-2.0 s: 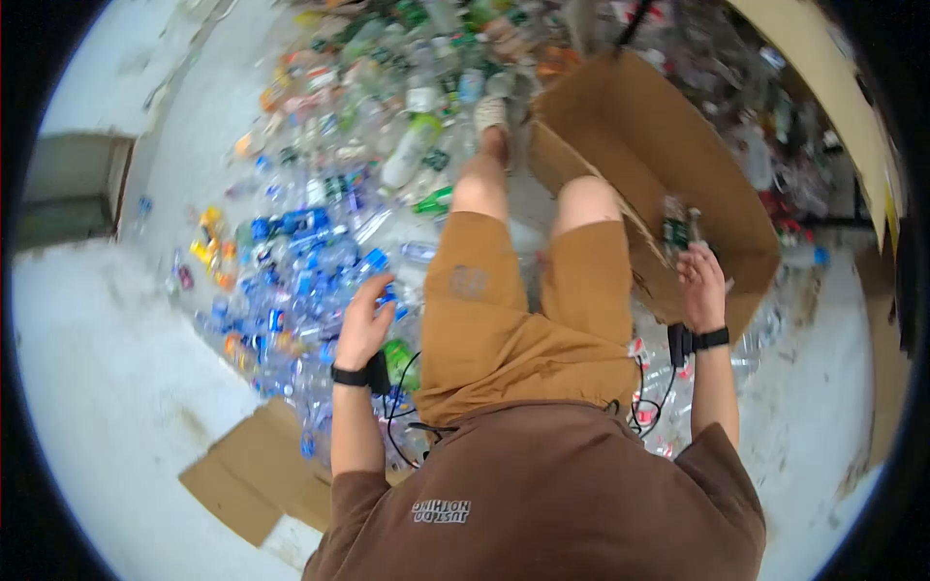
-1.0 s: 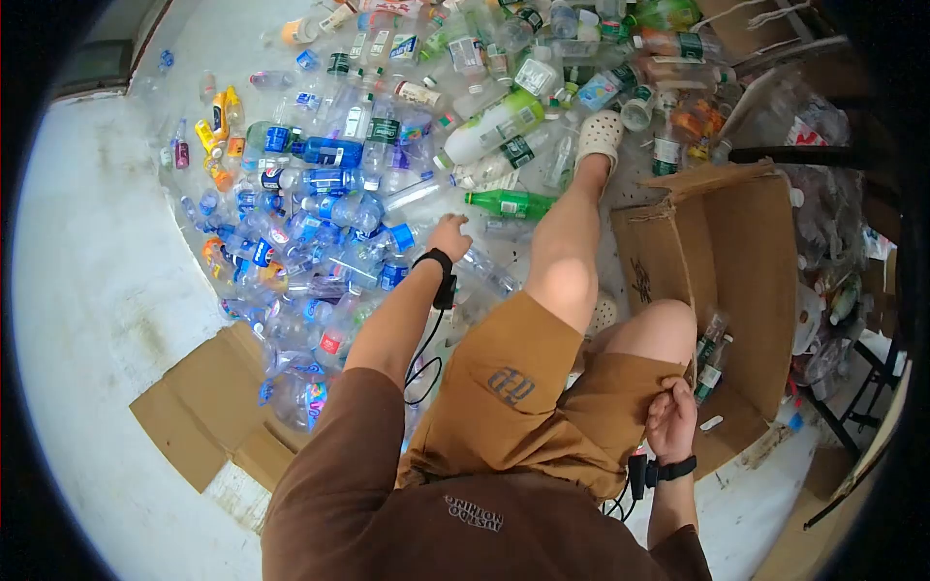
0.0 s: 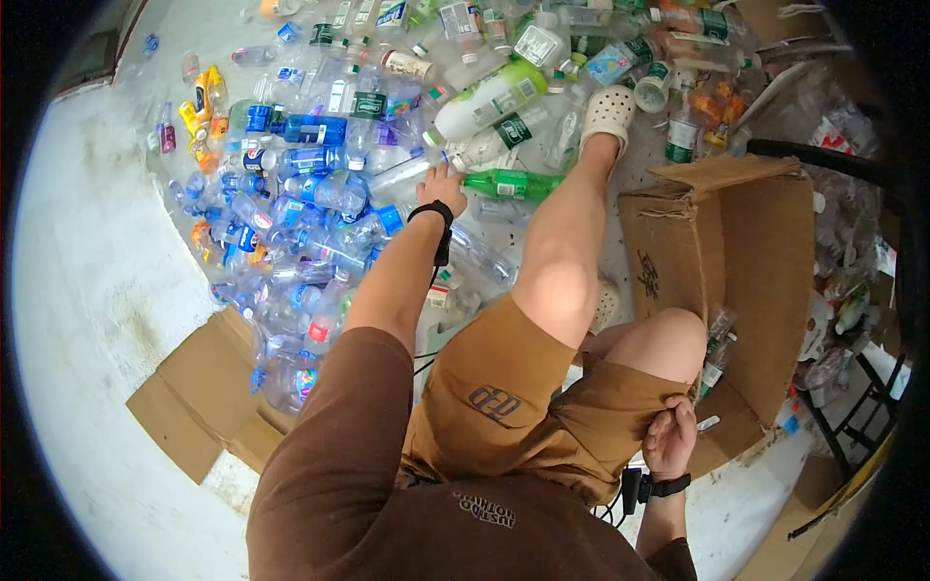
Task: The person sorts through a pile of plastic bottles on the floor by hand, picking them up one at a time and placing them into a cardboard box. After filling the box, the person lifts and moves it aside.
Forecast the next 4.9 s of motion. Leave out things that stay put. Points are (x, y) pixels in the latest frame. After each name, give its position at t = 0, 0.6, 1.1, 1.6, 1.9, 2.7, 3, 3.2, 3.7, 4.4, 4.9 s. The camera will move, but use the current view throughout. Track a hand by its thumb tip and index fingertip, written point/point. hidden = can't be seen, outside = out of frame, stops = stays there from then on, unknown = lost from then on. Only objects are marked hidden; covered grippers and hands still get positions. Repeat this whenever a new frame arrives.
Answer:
clear bottle with dark green label: (503, 137) (503, 135) (491, 168) (579, 496) (689, 452) (691, 410) (692, 417) (702, 388) stops
left hand: (456, 194)/(465, 176) (482, 179)/(483, 166) (463, 211)/(468, 199) (458, 520)/(474, 519) (469, 520)/(492, 499) (427, 462)/(436, 435) (434, 461)/(442, 430) (433, 454)/(440, 424) (410, 359)/(419, 331) (474, 224)/(473, 191) (465, 191)/(464, 179)
right hand: (683, 404)/(672, 402) (690, 400)/(671, 400) (686, 411)/(670, 405) (656, 532)/(669, 466) (686, 515)/(714, 484) (694, 427)/(710, 429) (683, 441)/(693, 437) (698, 434)/(706, 430) (684, 454)/(684, 442) (682, 395)/(670, 391) (684, 392)/(673, 386)

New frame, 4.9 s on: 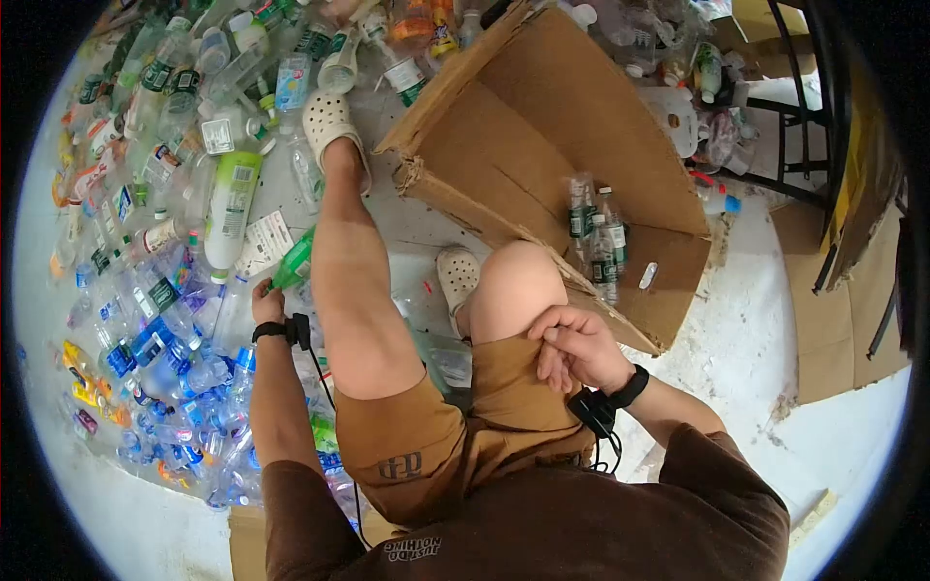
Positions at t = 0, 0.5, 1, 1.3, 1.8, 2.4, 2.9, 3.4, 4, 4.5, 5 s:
green soda bottle: (295, 259) (250, 310) (219, 351) (219, 364) (329, 360) (552, 223) (575, 186) (494, 174) (494, 174) (494, 174) hidden
open cardboard box: (559, 174) (559, 174) (559, 174) (559, 174) (559, 174) (559, 174) (559, 174) (559, 174) (574, 181) (571, 211) (542, 181)
left hand: (278, 287)/(271, 278) (256, 364)/(246, 364) (253, 405)/(249, 405) (256, 427)/(251, 428) (272, 531)/(250, 519) (343, 547)/(310, 528) (324, 540)/(298, 521) (321, 515)/(296, 493) (313, 494)/(292, 471) (261, 385)/(250, 365) (298, 313)/(278, 287)
right hand: (551, 332)/(535, 336) (559, 342)/(542, 346) (558, 348)/(542, 348) (557, 352)/(541, 353) (573, 439)/(546, 405) (662, 385)/(656, 348) (622, 268)/(611, 259) (592, 325)/(595, 292) (605, 282)/(607, 270) (577, 337)/(579, 307) (573, 315)/(573, 286)

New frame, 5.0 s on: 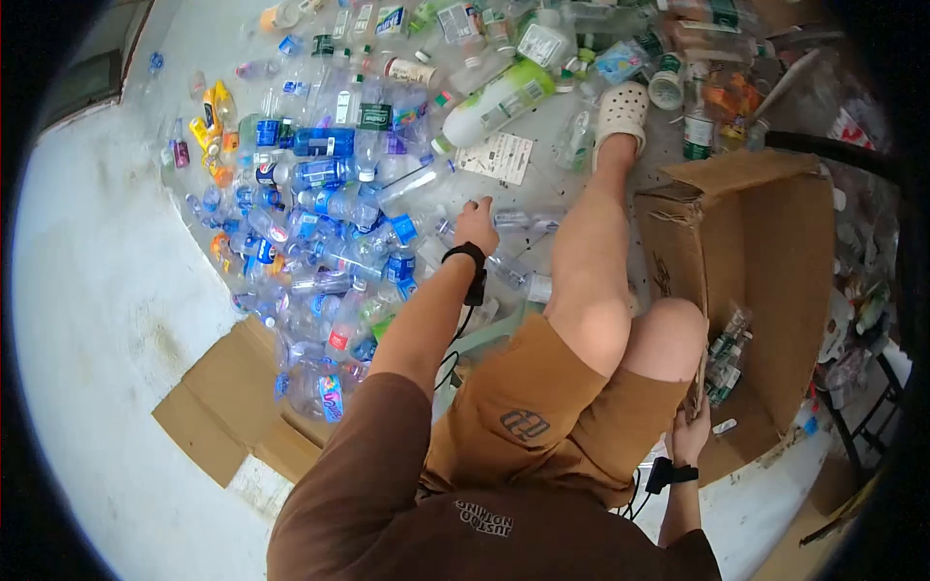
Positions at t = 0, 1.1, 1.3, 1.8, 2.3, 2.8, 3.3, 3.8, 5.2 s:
open cardboard box: (741, 298) (744, 341) stops
slim clear bottle: (523, 222) (300, 353) (310, 379) (319, 340) (324, 320) (324, 320) (324, 320) hidden hidden
large bottle with bright green wrap: (384, 328) (384, 328) (384, 328) (384, 328) (384, 328) (405, 326) (406, 324) (402, 323) (353, 449)
left hand: (489, 232)/(489, 199) (324, 361)/(325, 362) (328, 385)/(330, 386) (335, 360)/(329, 366) (406, 374)/(394, 363) (422, 358)/(407, 350) (414, 356)/(405, 348) (421, 357)/(415, 343) (317, 486)/(304, 477)
right hand: (682, 409)/(699, 389) (690, 396)/(706, 385) (688, 392)/(706, 378) (685, 401)/(692, 388) (694, 420)/(717, 404) (683, 458)/(687, 447) (674, 458)/(677, 444) (670, 472)/(675, 457) (634, 534)/(662, 492)

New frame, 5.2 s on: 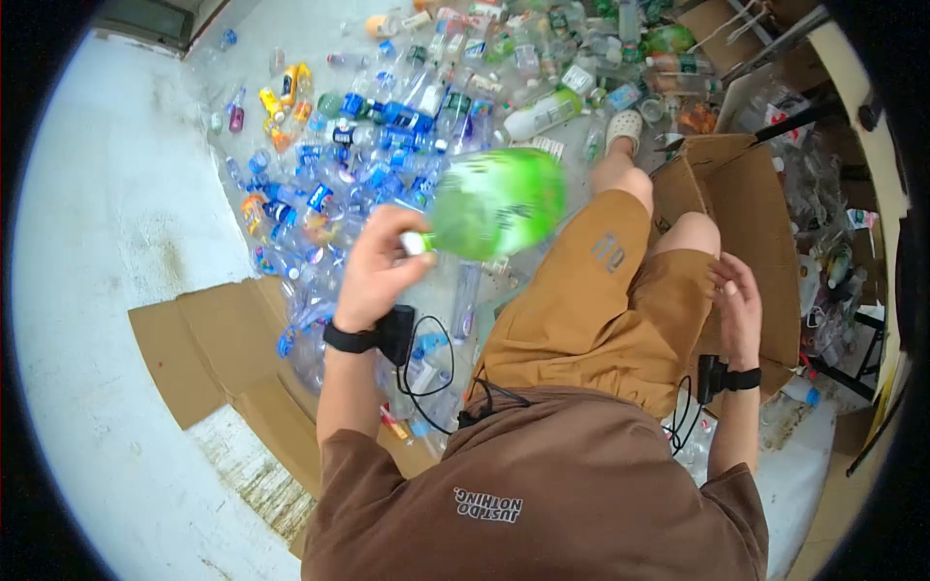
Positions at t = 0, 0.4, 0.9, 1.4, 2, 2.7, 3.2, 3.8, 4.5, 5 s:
large bottle with bright green wrap: (494, 205) (718, 285) (745, 307) hidden hidden hidden hidden (700, 234) stops
clear bottle with red label: (390, 267) (390, 267) (390, 267) (390, 267) (389, 266) (390, 271) (446, 211) (713, 314) (614, 514) hidden
left hand: (429, 261)/(426, 234) (661, 263)/(677, 215) (481, 214)/(477, 193) (419, 292)/(416, 284) (379, 302)/(353, 292) (403, 308)/(383, 298) (419, 264)/(406, 223) (645, 244)/(668, 185) (596, 192)/(605, 153) (404, 293)/(398, 281)
right hand: (732, 284)/(728, 256) (758, 335)/(756, 287) (759, 326)/(747, 325) (746, 318)/(744, 312) (730, 309)/(730, 302) (720, 304)/(727, 305) (730, 281)/(738, 271) (757, 379)/(765, 363) (613, 503)/(597, 504) (741, 384)/(738, 374)

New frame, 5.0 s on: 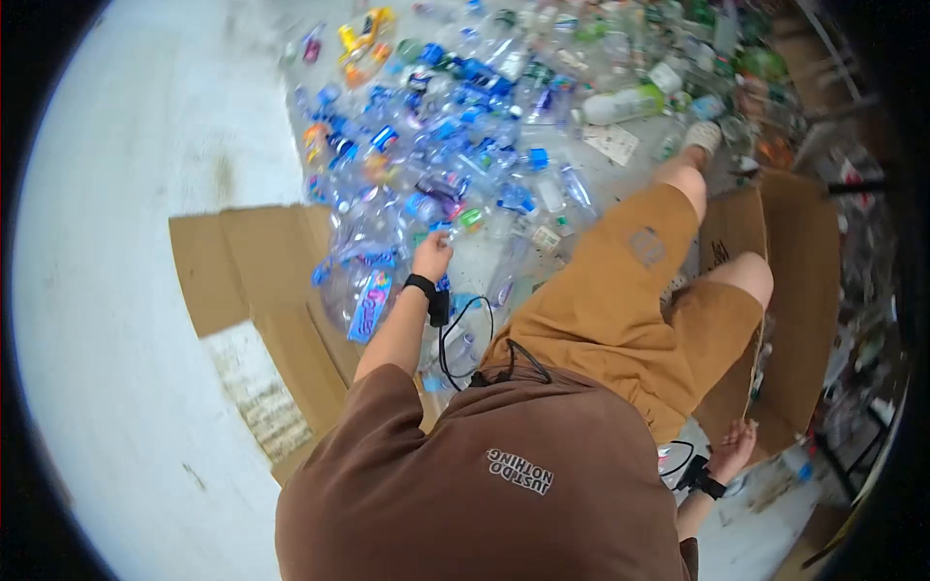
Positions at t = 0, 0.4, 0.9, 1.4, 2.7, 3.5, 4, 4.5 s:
clear bottle with lime green label: (471, 219) (471, 219) (471, 219) (467, 220) (820, 301) (750, 337) hidden hidden
left hand: (450, 247)/(447, 234) (450, 316)/(446, 311) (465, 246)/(449, 226) (463, 240)/(442, 233) (666, 208)/(669, 138) (571, 187)/(567, 145) (566, 188)/(564, 151) (542, 215)/(549, 201)
right hand: (749, 430)/(749, 418) (763, 303)/(761, 287) (736, 303)/(734, 291) (725, 288)/(724, 278) (796, 368)/(800, 353) (746, 363)/(745, 362) (776, 349)/(771, 346) (758, 365)/(753, 355)

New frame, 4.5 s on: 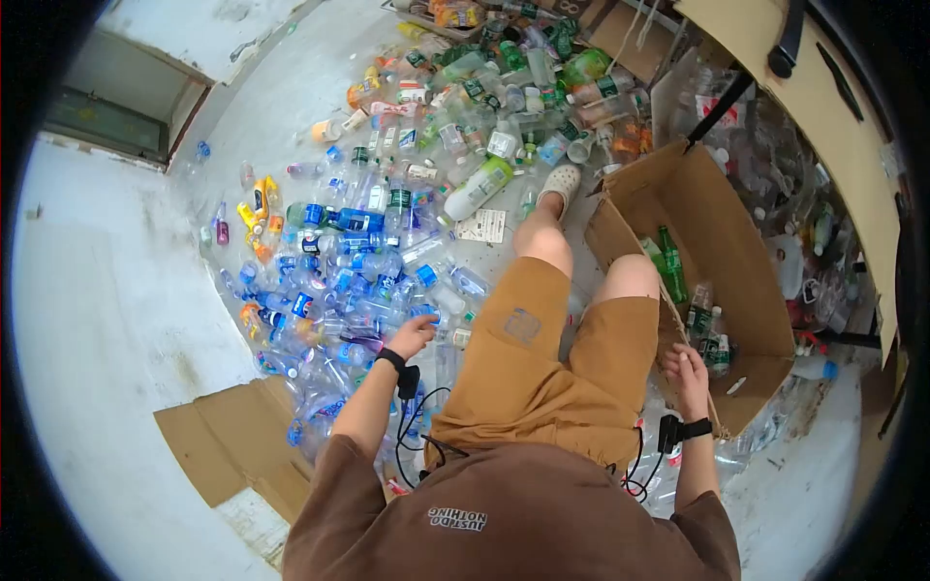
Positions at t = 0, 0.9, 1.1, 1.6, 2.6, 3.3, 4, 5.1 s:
tall clear bottle with blue label: (468, 282) (468, 282) (468, 282) (467, 278) (428, 279) (428, 279) hidden hidden
small clear bottle with white label: (461, 337) (461, 337) (461, 337) (461, 337) (461, 337) (451, 351) (487, 312) (700, 318)
left hand: (431, 331)/(434, 315) (466, 357)/(472, 348) (457, 344)/(462, 336) (492, 292)/(500, 282) (429, 338)/(432, 322) (444, 350)/(442, 340) (406, 361)/(434, 352) (456, 335)/(458, 309)
right hand: (684, 353)/(676, 347) (665, 362)/(658, 359) (663, 365)/(656, 363) (660, 369)/(657, 365) (661, 378)/(658, 377) (659, 380)/(656, 378) (617, 372)/(632, 321) (701, 339)/(713, 326)

